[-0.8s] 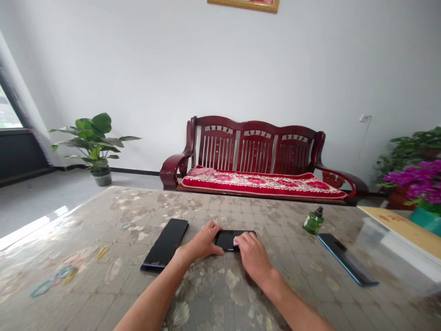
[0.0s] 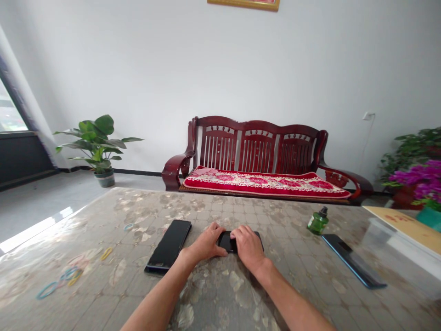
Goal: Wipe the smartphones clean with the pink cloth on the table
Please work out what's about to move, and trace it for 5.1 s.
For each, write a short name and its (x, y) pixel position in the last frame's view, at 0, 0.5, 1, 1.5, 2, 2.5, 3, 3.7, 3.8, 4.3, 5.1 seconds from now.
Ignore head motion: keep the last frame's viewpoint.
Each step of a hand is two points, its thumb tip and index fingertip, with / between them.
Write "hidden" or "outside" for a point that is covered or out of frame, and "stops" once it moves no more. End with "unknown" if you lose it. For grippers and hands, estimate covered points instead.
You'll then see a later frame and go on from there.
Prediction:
dark teal smartphone: (238, 242) (239, 242) (243, 240) (237, 237) (237, 234) (235, 233) (239, 231) (237, 228) (235, 225) (238, 225) (239, 230)
small pink cloth: (233, 235) (233, 242) (256, 237) (247, 231) (256, 225) (246, 223) (255, 219) (258, 220) (259, 221) (257, 216) (255, 215)
left hand: (224, 255)/(227, 235) (224, 254)/(227, 237) (229, 250)/(230, 239) (228, 239)/(225, 241) (224, 234)/(222, 238) (222, 230)/(220, 235) (227, 232)/(228, 229) (244, 226)/(243, 227) (242, 224)/(242, 226) (236, 222)/(237, 221) (241, 220)/(242, 218)
right hand: (238, 236)/(233, 240) (240, 242)/(234, 246) (262, 238)/(256, 241) (251, 234)/(244, 234) (260, 228)/(253, 228) (250, 226)/(244, 226) (260, 221)/(253, 220) (262, 223)/(258, 221) (262, 221)/(258, 220) (263, 219)/(255, 216) (258, 217)/(254, 214)

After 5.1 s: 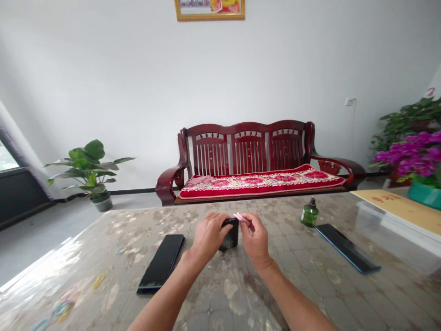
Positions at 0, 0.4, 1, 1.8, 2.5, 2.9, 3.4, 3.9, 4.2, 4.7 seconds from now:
dark teal smartphone: (228, 235) (226, 234) (223, 239) (226, 242) (225, 242) (228, 242) (225, 243) (227, 248) (233, 252) (235, 253)
small pink cloth: (240, 218) (235, 223) (238, 229) (233, 232) (226, 235) (240, 226) (246, 226) (240, 228) (239, 228) (237, 233)
left hand: (229, 225)/(231, 223) (220, 229)/(222, 227) (211, 248)/(214, 245) (213, 248)/(216, 245) (213, 247)/(216, 244) (213, 246)/(215, 244) (214, 248)/(216, 240) (221, 266)/(225, 245) (225, 273)/(233, 254) (231, 277)/(235, 263)
right hand: (244, 220)/(240, 218) (239, 228)/(234, 225) (243, 230)/(235, 230) (237, 234)/(230, 231) (229, 238)/(222, 233) (244, 228)/(237, 225) (247, 224)/(243, 223) (245, 229)/(237, 225) (243, 227)/(236, 226) (241, 232)/(235, 237)

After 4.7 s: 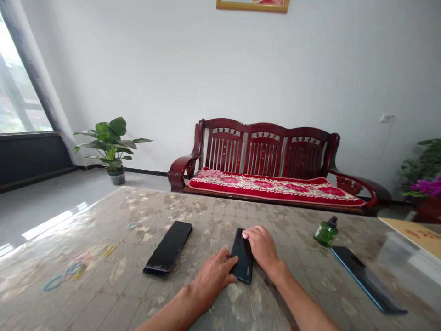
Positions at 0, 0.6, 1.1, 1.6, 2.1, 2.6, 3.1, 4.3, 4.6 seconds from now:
small pink cloth: (245, 234) (246, 235) (244, 230) (240, 228) (241, 235) (247, 233) (246, 240) (237, 239) (237, 256)
right hand: (250, 234)/(243, 238) (251, 237)/(244, 241) (249, 232)/(243, 235) (245, 230)/(239, 234) (246, 237)/(239, 242) (252, 235)/(245, 238) (252, 242)/(244, 245) (242, 241)/(235, 244) (245, 256)/(236, 262)

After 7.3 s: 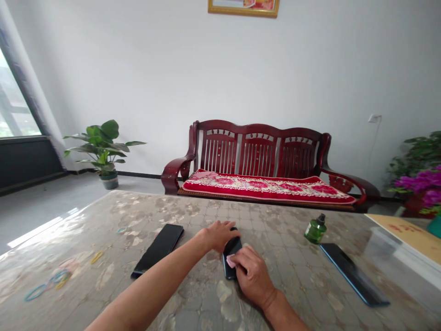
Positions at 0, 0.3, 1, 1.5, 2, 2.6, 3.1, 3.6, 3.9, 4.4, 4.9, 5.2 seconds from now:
small pink cloth: (231, 261) (241, 246) (240, 244) (242, 244) (245, 246) (243, 251) (244, 253) (238, 260) (230, 261) (247, 255) (244, 255) (237, 259)
left hand: (224, 251)/(240, 238) (216, 260)/(224, 240) (217, 275)/(217, 249) (217, 275)/(217, 250) (217, 274)/(218, 248) (220, 272)/(219, 246) (219, 268)/(220, 245) (217, 266)/(221, 244) stops
right hand: (239, 262)/(230, 265) (246, 249)/(239, 247) (243, 247)/(236, 250) (245, 244)/(238, 250) (248, 248)/(241, 253) (248, 253)/(240, 256) (251, 256)/(241, 258) (248, 262)/(238, 264) (236, 262)/(230, 267) (252, 259)/(245, 262) (251, 259)/(243, 262) (246, 258)/(238, 263)

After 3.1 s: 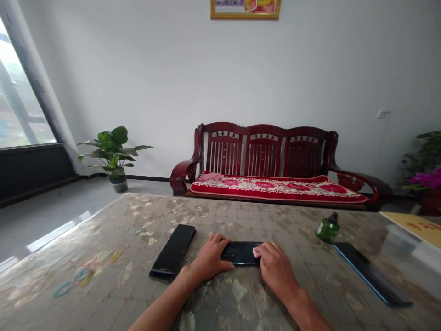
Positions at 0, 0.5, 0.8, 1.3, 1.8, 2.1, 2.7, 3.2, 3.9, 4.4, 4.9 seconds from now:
small pink cloth: (256, 252) (251, 259) (243, 260) (259, 255) (257, 255) (250, 258) (260, 249) (259, 238) (255, 242) (255, 236) (259, 233)
left hand: (232, 267)/(232, 245) (230, 265)/(233, 244) (230, 264)/(233, 244) (230, 264)/(233, 243) (230, 264)/(233, 244) (230, 264)/(233, 244) (231, 263)/(231, 245) (237, 284)/(235, 251) (237, 271)/(236, 255) (236, 261)/(239, 258) (232, 257)/(236, 255)
right hand: (264, 256)/(254, 257) (261, 261)/(251, 263) (249, 261)/(243, 266) (265, 258)/(258, 262) (264, 258)/(256, 261) (259, 257)/(252, 262) (268, 253)/(259, 255) (262, 242)/(255, 241) (258, 241)/(253, 242) (262, 239)/(253, 238) (264, 237)/(254, 236)

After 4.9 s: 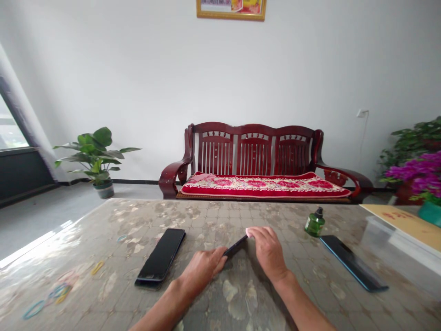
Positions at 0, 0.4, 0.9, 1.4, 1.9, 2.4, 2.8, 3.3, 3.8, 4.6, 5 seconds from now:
dark teal smartphone: (232, 250) (231, 251) (230, 249) (234, 247) (238, 244) (236, 238) (236, 239) (236, 244) (233, 239) (222, 248) (223, 255)
small pink cloth: (249, 232) (230, 244) (234, 242) (255, 229) (255, 232) (253, 226) (255, 225) (252, 224) (248, 237) (241, 236) (245, 238)
left hand: (223, 258)/(227, 255) (221, 254)/(225, 255) (220, 252)/(224, 253) (226, 250)/(227, 249) (242, 242)/(240, 244) (237, 237)/(237, 237) (235, 236)/(236, 234) (239, 233)/(240, 232) (229, 229)/(229, 230) (210, 245)/(208, 246) (213, 252)/(211, 244)
right hand: (253, 236)/(244, 235) (237, 247)/(230, 245) (239, 243)/(233, 244) (257, 231)/(253, 230) (258, 232)/(254, 232) (261, 231)/(251, 225) (260, 228)/(254, 223) (255, 226)/(250, 222) (249, 237)/(243, 236) (250, 240)/(240, 237) (246, 234)/(243, 235)

